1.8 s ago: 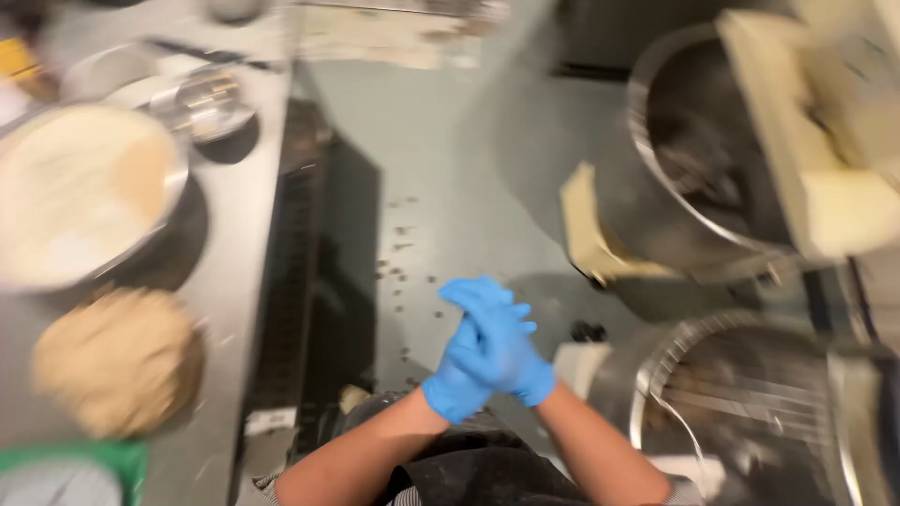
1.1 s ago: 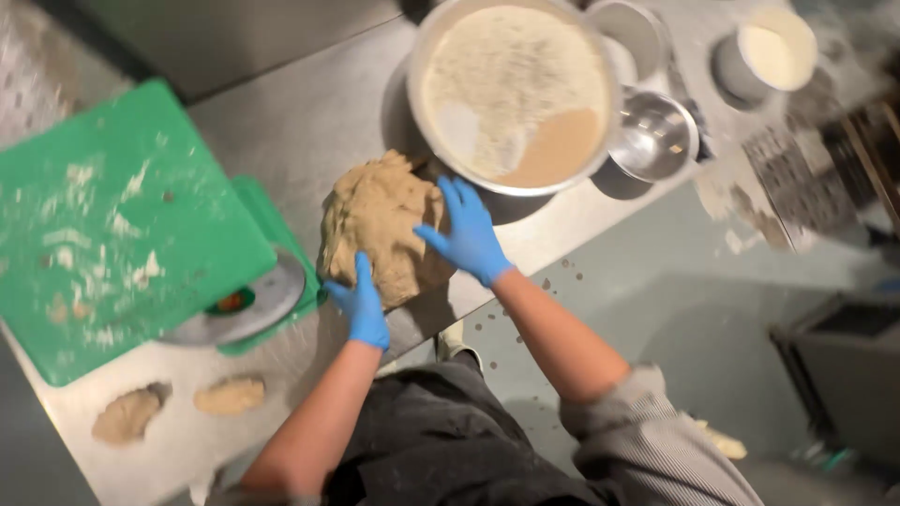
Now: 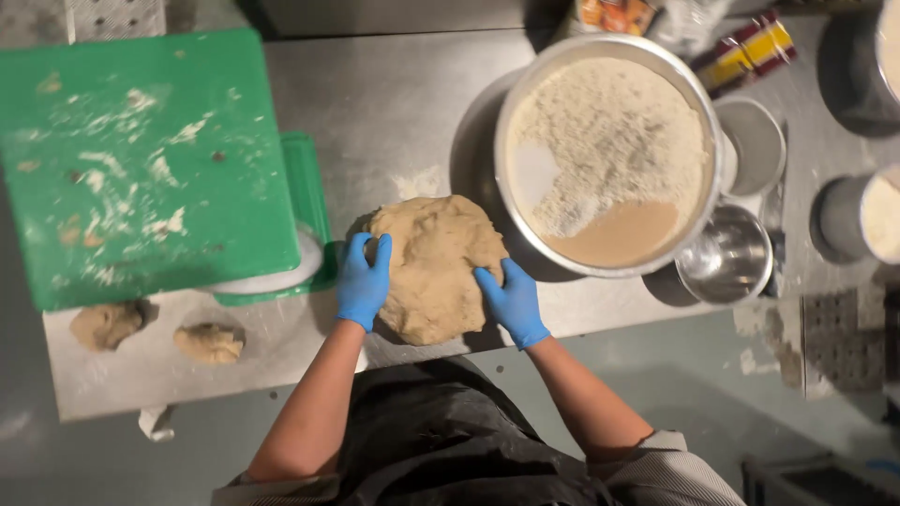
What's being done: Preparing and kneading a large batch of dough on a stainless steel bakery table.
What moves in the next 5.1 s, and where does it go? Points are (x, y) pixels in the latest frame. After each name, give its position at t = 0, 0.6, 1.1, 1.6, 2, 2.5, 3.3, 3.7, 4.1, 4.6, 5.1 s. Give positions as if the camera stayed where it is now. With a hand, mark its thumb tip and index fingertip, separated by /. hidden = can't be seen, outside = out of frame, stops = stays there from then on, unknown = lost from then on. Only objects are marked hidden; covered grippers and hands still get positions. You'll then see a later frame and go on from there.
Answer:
large batch of dough: (433, 267) (435, 270) (436, 312) (438, 361) (440, 405) (428, 258) (456, 226) (436, 235) (431, 252) stops
black-handled knife: (778, 218) (778, 218) (778, 218) (778, 218) (778, 218) (778, 218) (778, 218) (803, 193) (782, 350) (504, 331) (580, 263)
left hand: (387, 240)/(371, 238) (432, 298)/(436, 258) unknown
right hand: (471, 273)/(483, 265) (565, 431)/(583, 435) outside outside outside (408, 343)/(433, 307) (817, 251)/(826, 248) (776, 253)/(785, 251) (721, 401)/(737, 391) (502, 405)/(506, 379) (563, 350)/(571, 332)

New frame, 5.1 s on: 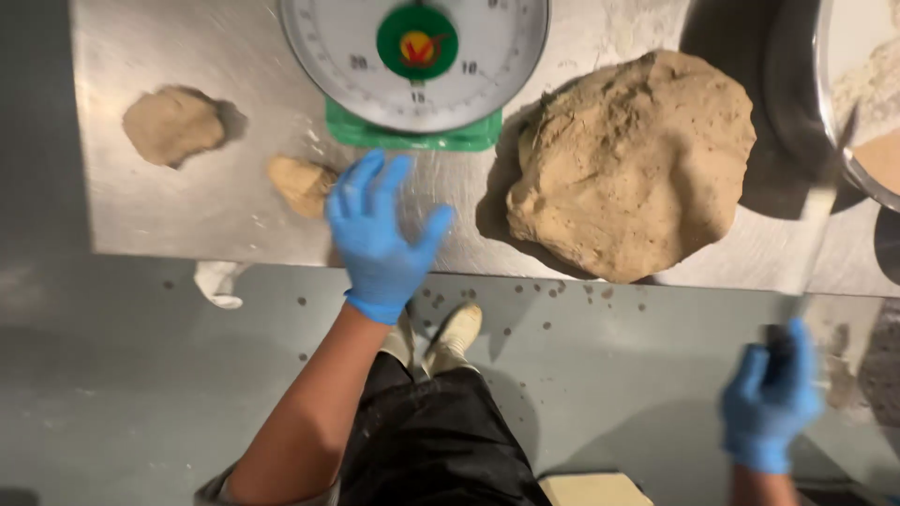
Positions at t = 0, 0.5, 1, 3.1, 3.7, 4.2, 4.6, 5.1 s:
large batch of dough: (633, 166) (633, 166) (644, 194) (629, 207) (629, 207) (629, 207) (629, 207) (613, 206)
black-handled knife: (811, 242) (749, 193) (725, 210) stops
green weighing scale: (415, 63) (415, 63) (415, 63) hidden outside outside outside outside
left hand: (472, 236)/(443, 183) (502, 316)/(462, 268) (558, 165)/(536, 154) outside (733, 302)/(721, 290) (750, 331)/(733, 315) (550, 246)/(478, 247) (528, 221)/(506, 204)
right hand: (752, 350)/(773, 330) (765, 245)/(789, 209) (746, 146)/(708, 140) unknown

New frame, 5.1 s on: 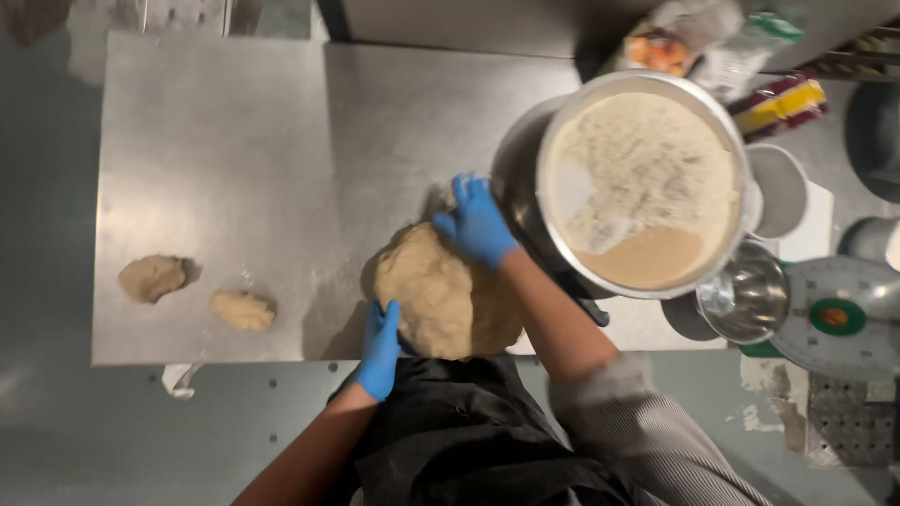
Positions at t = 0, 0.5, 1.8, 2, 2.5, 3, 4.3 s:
large batch of dough: (447, 291) (449, 291) (386, 259) (383, 248) (381, 248) (386, 239) (393, 231)
left hand: (391, 306)/(388, 294) (402, 317)/(392, 297) (352, 206)/(350, 196) (343, 211)/(327, 187) (381, 214)/(376, 180) (442, 272)/(448, 241) (399, 174)/(389, 133)
right hand: (439, 219)/(462, 176) (495, 277)/(513, 246) (351, 242)/(353, 196) (344, 221)/(342, 176) (393, 197)/(399, 149) (439, 246)/(456, 209) (411, 158)/(425, 171)

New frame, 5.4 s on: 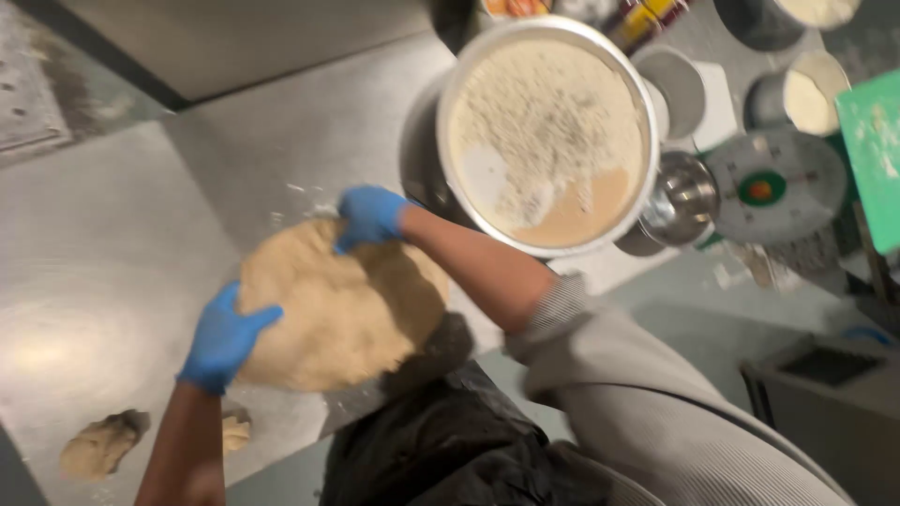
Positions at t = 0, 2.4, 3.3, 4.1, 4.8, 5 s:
large batch of dough: (342, 304) (295, 288) (345, 280) (330, 273) (328, 265) (327, 264)
left hand: (276, 310)/(269, 297) (279, 505)/(275, 494) (217, 333)/(207, 333) (226, 246)/(208, 228) (253, 252)/(216, 215) (249, 251)/(214, 216)
right hand: (341, 252)/(354, 229) (727, 85)/(718, 84) (294, 399)/(265, 375) (319, 193)/(337, 166) (303, 310)/(281, 265) (289, 377)/(252, 343)

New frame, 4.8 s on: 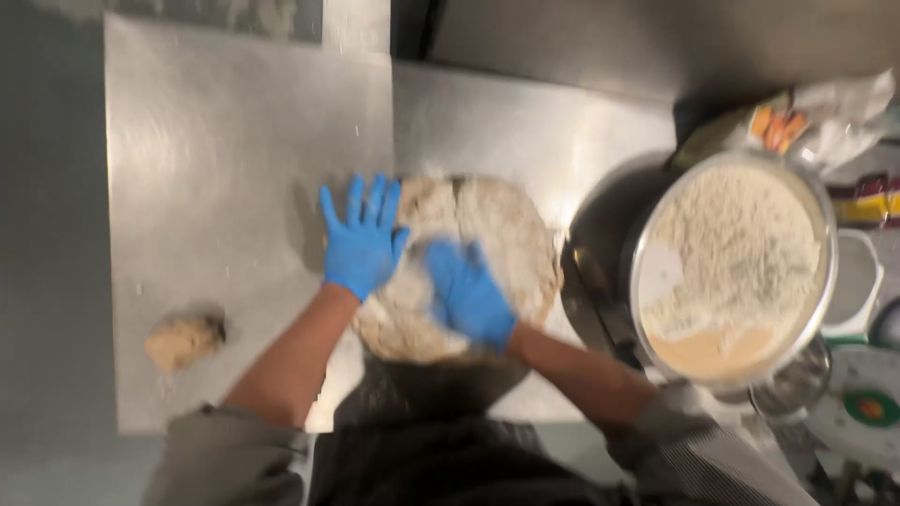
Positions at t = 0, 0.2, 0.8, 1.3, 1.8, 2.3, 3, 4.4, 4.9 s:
large batch of dough: (450, 267) (449, 266) (444, 279) (443, 278) (449, 264) (472, 270) (442, 307) (437, 299) (442, 293)
left hand: (408, 233)/(400, 186) (403, 230)/(392, 182) (467, 263)/(472, 217) (481, 218)/(491, 166) (443, 209)/(409, 168) (419, 286)/(396, 253) (368, 324)/(336, 315) (460, 290)/(464, 244) (493, 284)/(493, 227)
right hand: (424, 309)/(427, 259) (383, 364)/(365, 316) (392, 265)/(370, 227) (465, 241)/(475, 192) (503, 217)/(531, 192) (575, 311)/(588, 288) (439, 372)/(454, 370) (473, 243)/(485, 254) (523, 206)/(544, 198)

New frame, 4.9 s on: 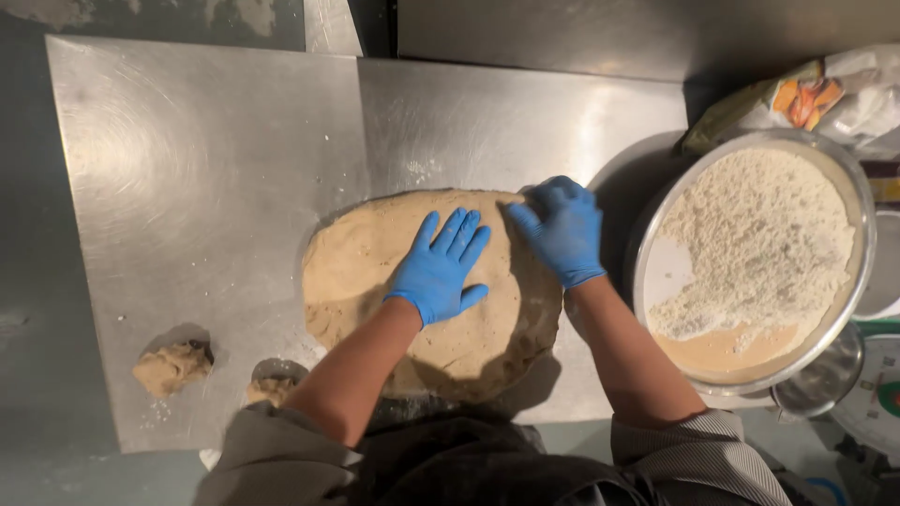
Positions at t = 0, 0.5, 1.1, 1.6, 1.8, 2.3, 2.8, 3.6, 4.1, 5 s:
large batch of dough: (433, 292) (439, 281) (432, 290) (432, 284) (429, 310) (425, 298) (425, 283) (435, 297) (447, 292) (447, 275)
left hand: (483, 283)/(481, 223) (465, 235)/(475, 184) (358, 198)/(330, 162) (357, 337)/(363, 338) (347, 372)/(341, 367) (465, 375)/(469, 334) (509, 384)/(524, 343) (501, 312)/(512, 285) (495, 264)/(501, 226) (403, 209)/(396, 156)
right hand: (508, 201)/(532, 191) (473, 218)/(492, 220) (377, 299)/(376, 248) (380, 331)/(367, 288) (359, 364)/(349, 312) (463, 337)/(459, 300) (566, 345)/(560, 342) (547, 262)/(567, 258) (519, 212)/(555, 193) (391, 285)/(394, 234)

